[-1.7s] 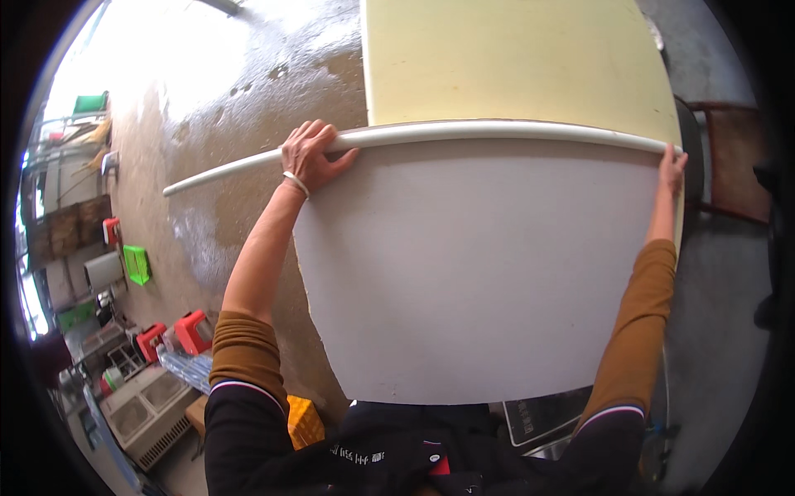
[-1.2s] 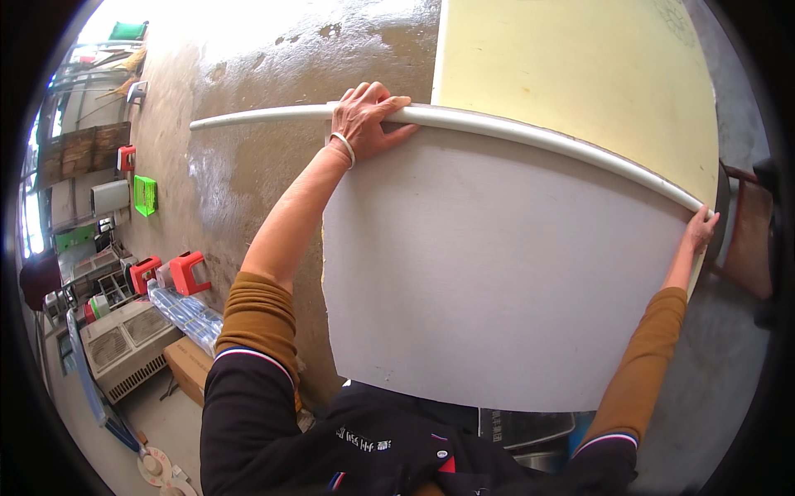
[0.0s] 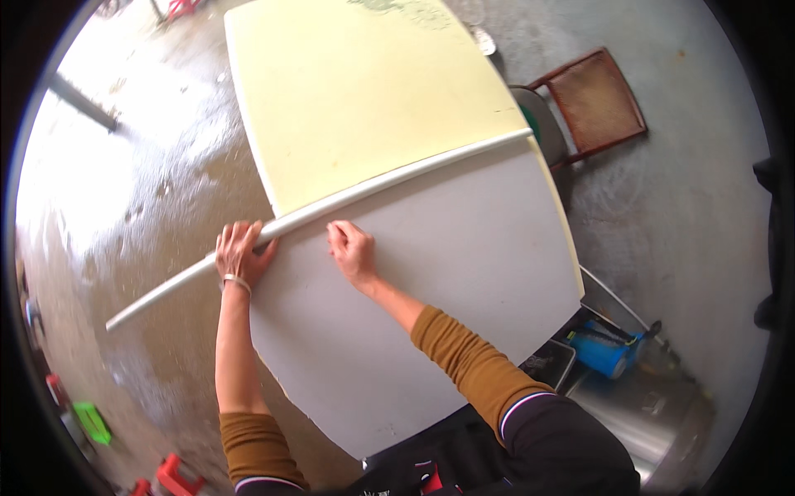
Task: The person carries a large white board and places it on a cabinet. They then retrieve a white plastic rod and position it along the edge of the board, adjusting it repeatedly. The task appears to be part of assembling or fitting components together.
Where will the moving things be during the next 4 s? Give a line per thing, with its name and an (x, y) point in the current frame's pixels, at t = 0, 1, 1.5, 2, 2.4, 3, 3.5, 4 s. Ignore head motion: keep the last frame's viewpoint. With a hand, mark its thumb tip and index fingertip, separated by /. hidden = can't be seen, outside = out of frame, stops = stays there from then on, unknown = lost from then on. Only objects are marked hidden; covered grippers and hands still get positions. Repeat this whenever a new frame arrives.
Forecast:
white plastic rod: (317, 210) (307, 212) (290, 218) (295, 212) (289, 211) (275, 226) (264, 231) (250, 236)
right hand: (335, 225)/(335, 229) (435, 211)/(433, 209) (435, 208)/(435, 207) (435, 202)/(434, 203) (428, 201)/(430, 200) (298, 237)/(311, 244) (296, 232)/(308, 236) (297, 238)/(308, 247)

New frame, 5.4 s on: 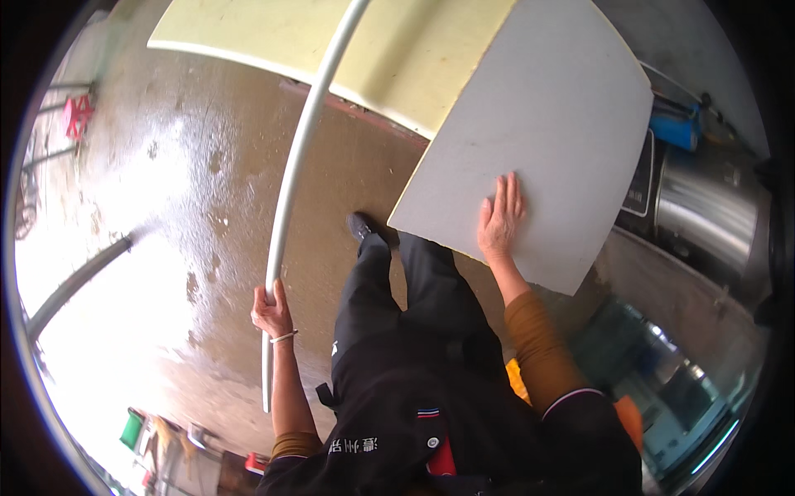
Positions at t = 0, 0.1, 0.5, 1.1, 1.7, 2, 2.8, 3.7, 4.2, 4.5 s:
white plastic rod: (302, 136) (319, 141) (365, 79) (468, 77) outside outside (333, 47) (403, 60) outside outside
large grey-white board: (540, 136) (540, 136) (540, 136) (540, 136) (540, 136) (531, 118) (503, 134) (472, 126) (458, 129) (458, 129)
left hand: (277, 281)/(272, 294) (282, 272)/(275, 286) (247, 177)/(235, 180) (403, 8)/outside outside outside outside (325, 30)/(313, 15) outside outside
right hand: (487, 202)/(503, 179) (488, 203)/(504, 181) (484, 206)/(499, 186) (500, 209)/(525, 198) (498, 222)/(520, 208) (451, 239)/(462, 252) (513, 299)/(497, 296) (613, 194)/(627, 188) (615, 131)/(630, 130) (617, 133)/(626, 129)

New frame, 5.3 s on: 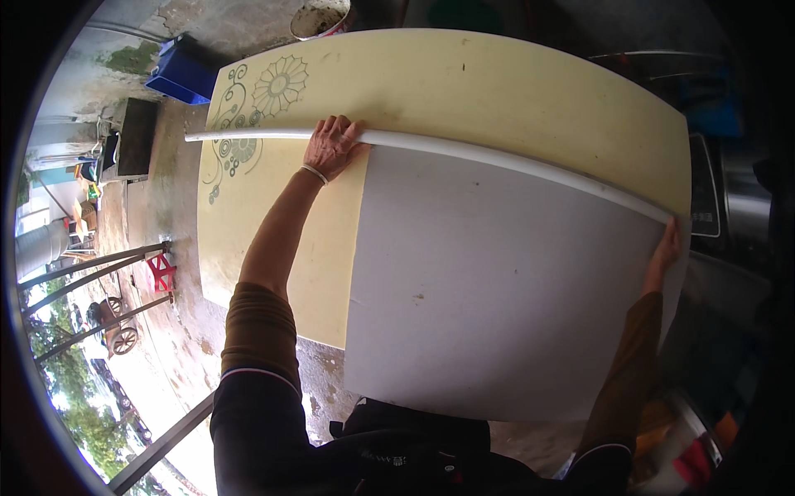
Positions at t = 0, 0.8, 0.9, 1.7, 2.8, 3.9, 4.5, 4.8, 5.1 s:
white plastic rod: (416, 143) (464, 150) (470, 150) (501, 155) (439, 145) (442, 287) (417, 345) (399, 336) (392, 357)
left hand: (364, 146)/(363, 125) (345, 142)/(343, 128) (345, 142)/(343, 128) (335, 135)/(336, 122) (345, 142)/(346, 131) (309, 251)/(312, 237) (328, 326)/(325, 308) (330, 323)/(329, 315) (337, 351)/(336, 346)
right hand: (672, 220)/(676, 217) (670, 225)/(671, 222) (671, 228)/(673, 223) (658, 224)/(666, 207) (667, 223)/(672, 216) (636, 318)/(636, 309) (617, 358)/(619, 351) (624, 353)/(628, 345) (619, 369)/(623, 363)

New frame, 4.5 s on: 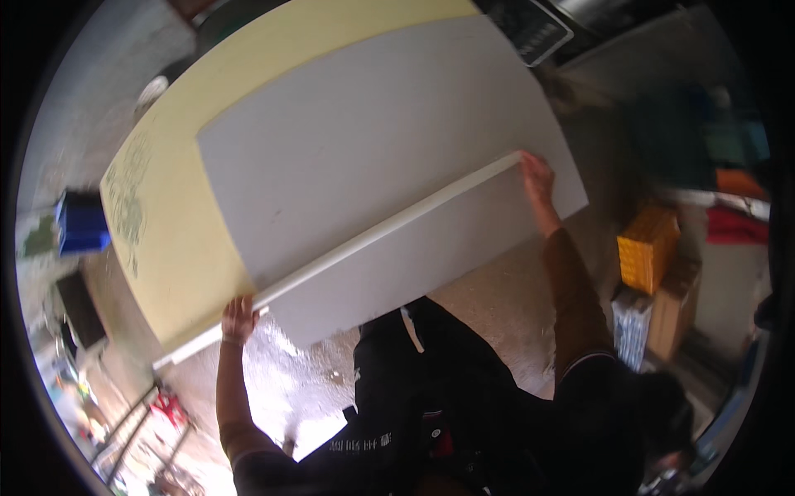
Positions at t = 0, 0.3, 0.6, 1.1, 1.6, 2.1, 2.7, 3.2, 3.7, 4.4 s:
white plastic rod: (320, 264) (308, 271) (323, 298) (336, 311) (358, 310) (363, 307) (367, 302) (349, 311) (348, 311) (340, 313)
left hand: (261, 308)/(249, 294) (261, 306)/(253, 296) (281, 326)/(273, 319) (294, 338)/(284, 327) (285, 342)/(276, 334) (282, 341)/(275, 333) (279, 340)/(272, 333) (285, 341)/(277, 332) stops
right hand: (525, 159)/(524, 153) (529, 151)/(529, 144) (544, 172)/(547, 167) (547, 194)/(548, 190) (545, 213)/(547, 210) (542, 210)/(553, 215) (535, 211)/(534, 219) (534, 210)/(531, 216) (536, 210)/(533, 215) (541, 207)/(536, 210)

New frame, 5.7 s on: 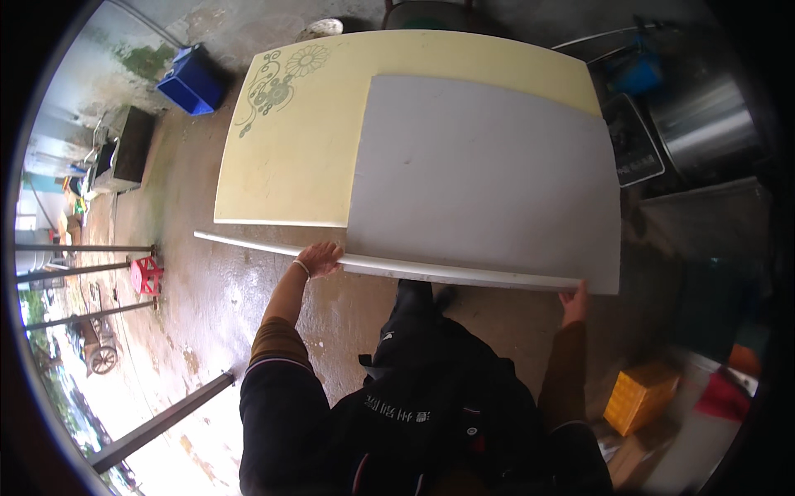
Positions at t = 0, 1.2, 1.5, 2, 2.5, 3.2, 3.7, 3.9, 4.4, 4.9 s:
white plastic rod: (385, 265) (407, 267) (396, 266) (387, 264) (388, 264) (388, 264) (385, 259) stops

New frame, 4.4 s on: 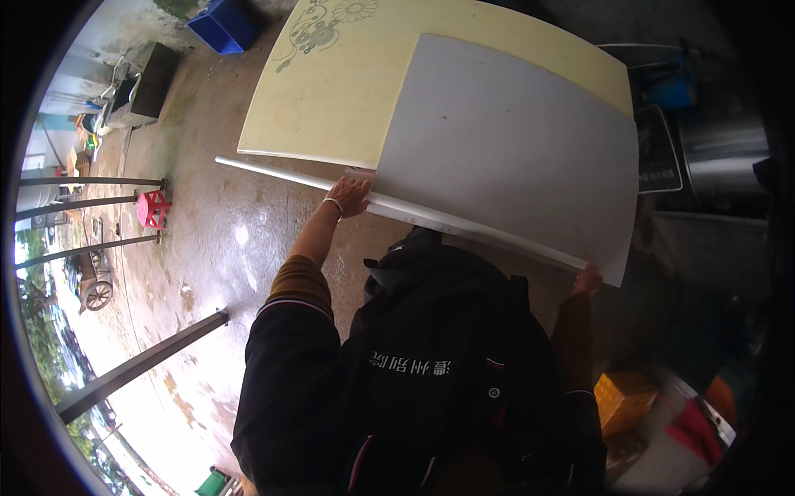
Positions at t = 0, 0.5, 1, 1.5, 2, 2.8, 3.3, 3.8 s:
white plastic rod: (405, 207) (403, 207) (403, 208) (401, 206) (405, 212) (444, 204) (417, 125) (409, 83)
left hand: (366, 201)/(364, 188) (365, 203)/(368, 188) (367, 205)/(366, 193) (366, 203)/(365, 194) (350, 205)/(352, 190) (374, 246)/(369, 241) (352, 181)/(345, 180) (350, 113)/(344, 107)
right hand: (594, 262)/(584, 268) (587, 260)/(587, 267) (590, 263)/(586, 267) (585, 272)/(590, 267) (587, 263)/(588, 262) (513, 304)/(508, 307) (502, 301)/(496, 303) (449, 282)/(449, 287)

